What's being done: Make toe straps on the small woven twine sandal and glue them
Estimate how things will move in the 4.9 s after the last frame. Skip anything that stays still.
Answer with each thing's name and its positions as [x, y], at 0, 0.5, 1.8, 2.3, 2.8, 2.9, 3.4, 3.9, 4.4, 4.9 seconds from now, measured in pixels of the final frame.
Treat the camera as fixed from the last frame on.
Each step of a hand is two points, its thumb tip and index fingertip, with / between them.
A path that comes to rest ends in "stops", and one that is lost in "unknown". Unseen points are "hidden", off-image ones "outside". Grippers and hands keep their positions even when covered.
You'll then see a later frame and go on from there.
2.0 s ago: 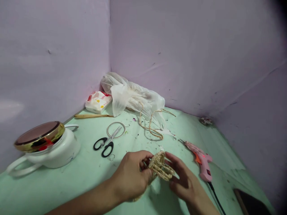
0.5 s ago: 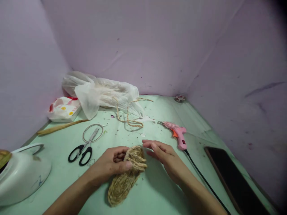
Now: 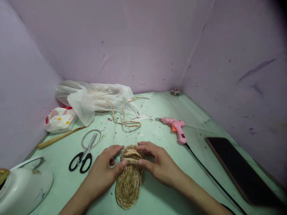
woven twine sandal: [129, 177] [128, 178] [124, 180] [125, 180] [128, 177] [128, 176] [129, 170] [127, 164] stops
left hand: [127, 159]/[128, 149] [124, 160]/[128, 160] [123, 161]/[130, 162] [125, 157]/[129, 161] [127, 157]/[127, 153] [123, 156]/[122, 147] [126, 170]/[125, 160] [124, 159]/[123, 154] [128, 160]/[127, 155] [131, 159]/[126, 157]
right hand: [140, 162]/[135, 151] [138, 162]/[133, 161] [135, 161]/[131, 161] [134, 159]/[133, 161] [146, 160]/[143, 161] [147, 161]/[143, 161] [144, 155]/[139, 150] [141, 159]/[139, 153] [140, 158]/[141, 157] [141, 157]/[144, 157]

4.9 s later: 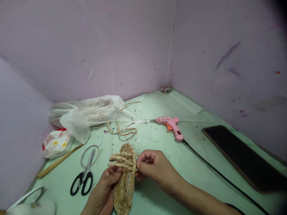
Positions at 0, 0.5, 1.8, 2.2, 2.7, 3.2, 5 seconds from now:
woven twine sandal: [125, 178] [123, 175] [124, 173] [126, 170] [134, 172] [130, 175] [124, 170]
left hand: [127, 171]/[123, 169] [123, 166]/[123, 161] [122, 167]/[123, 162] [125, 167]/[125, 157] [108, 165]/[111, 155] [119, 168]/[119, 162] [111, 164]/[108, 166]
right hand: [136, 167]/[138, 167] [135, 157]/[138, 158] [138, 153]/[140, 153] [131, 164]/[130, 155] [145, 162]/[134, 157] [139, 163]/[133, 167] [170, 129]/[173, 134]

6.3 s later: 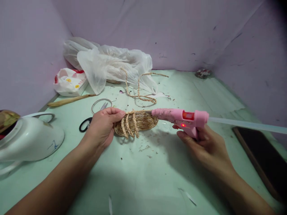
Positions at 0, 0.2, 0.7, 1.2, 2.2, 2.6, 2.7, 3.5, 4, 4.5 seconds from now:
pink hot glue gun: [185, 119] [184, 120] [184, 121] [182, 123] [180, 124] [181, 122] [182, 122] [187, 122] stops
right hand: [180, 133]/[178, 127] [180, 133]/[178, 128] [179, 134]/[178, 130] [176, 136]/[178, 137] [178, 136]/[180, 140] [178, 136]/[181, 137] [179, 135]/[182, 137] [182, 136]/[181, 130] stops

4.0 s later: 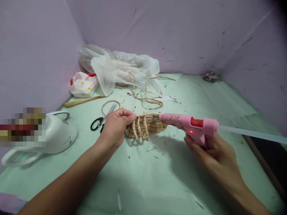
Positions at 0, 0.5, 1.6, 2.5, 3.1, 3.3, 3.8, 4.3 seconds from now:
woven twine sandal: [146, 125] [146, 126] [154, 133] [160, 132] [159, 133] [158, 133] [158, 134] [154, 132]
pink hot glue gun: [193, 125] [192, 124] [201, 120] stops
left hand: [138, 116]/[133, 118] [138, 116]/[132, 117] [145, 119]/[139, 124] [164, 123]/[155, 127] [162, 124]/[154, 129] [162, 125]/[154, 130] [160, 127]/[154, 131] [155, 114]/[154, 120]
right hand: [187, 138]/[187, 135] [189, 137]/[188, 133] [169, 132]/[166, 122] [173, 121]/[170, 123] [170, 125]/[168, 123] [169, 127]/[168, 123] [169, 128]/[168, 124] [166, 126]/[163, 129]

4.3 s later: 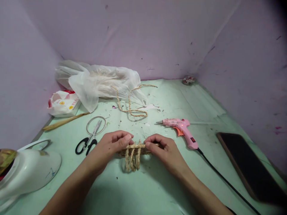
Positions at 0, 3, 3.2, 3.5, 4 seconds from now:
woven twine sandal: [136, 153] [134, 145] stops
pink hot glue gun: [181, 128] [170, 143] [167, 144] [166, 146] [165, 149]
left hand: [134, 136]/[135, 139] [126, 133]/[124, 135] stops
right hand: [146, 143]/[145, 146] [169, 153]/[171, 159] [168, 155]/[164, 146] [168, 156]/[161, 143] [169, 156]/[161, 144]

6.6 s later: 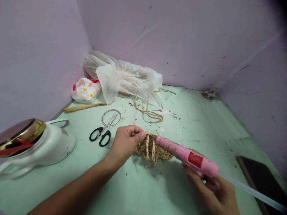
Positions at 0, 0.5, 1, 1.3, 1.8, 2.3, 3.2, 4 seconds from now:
woven twine sandal: [153, 149] [153, 149] [156, 150] [157, 151] [157, 152] [158, 151] [159, 148] [159, 148]
pink hot glue gun: [191, 159] [193, 161] [195, 161] [197, 161] [196, 159] [198, 159] [213, 157] [199, 159]
left hand: [148, 133]/[146, 137] [147, 135]/[148, 137] [148, 140]/[149, 132] [148, 140]/[146, 130] [148, 140]/[145, 132] [149, 139]/[145, 132] [147, 137]/[142, 131] [147, 136]/[141, 131]
right hand: [186, 168]/[183, 165] [186, 168]/[182, 162] [188, 170]/[185, 161] [190, 170]/[189, 165] [189, 171]/[190, 174] [190, 170]/[188, 164] [203, 168]/[200, 164] [203, 168]/[199, 164]

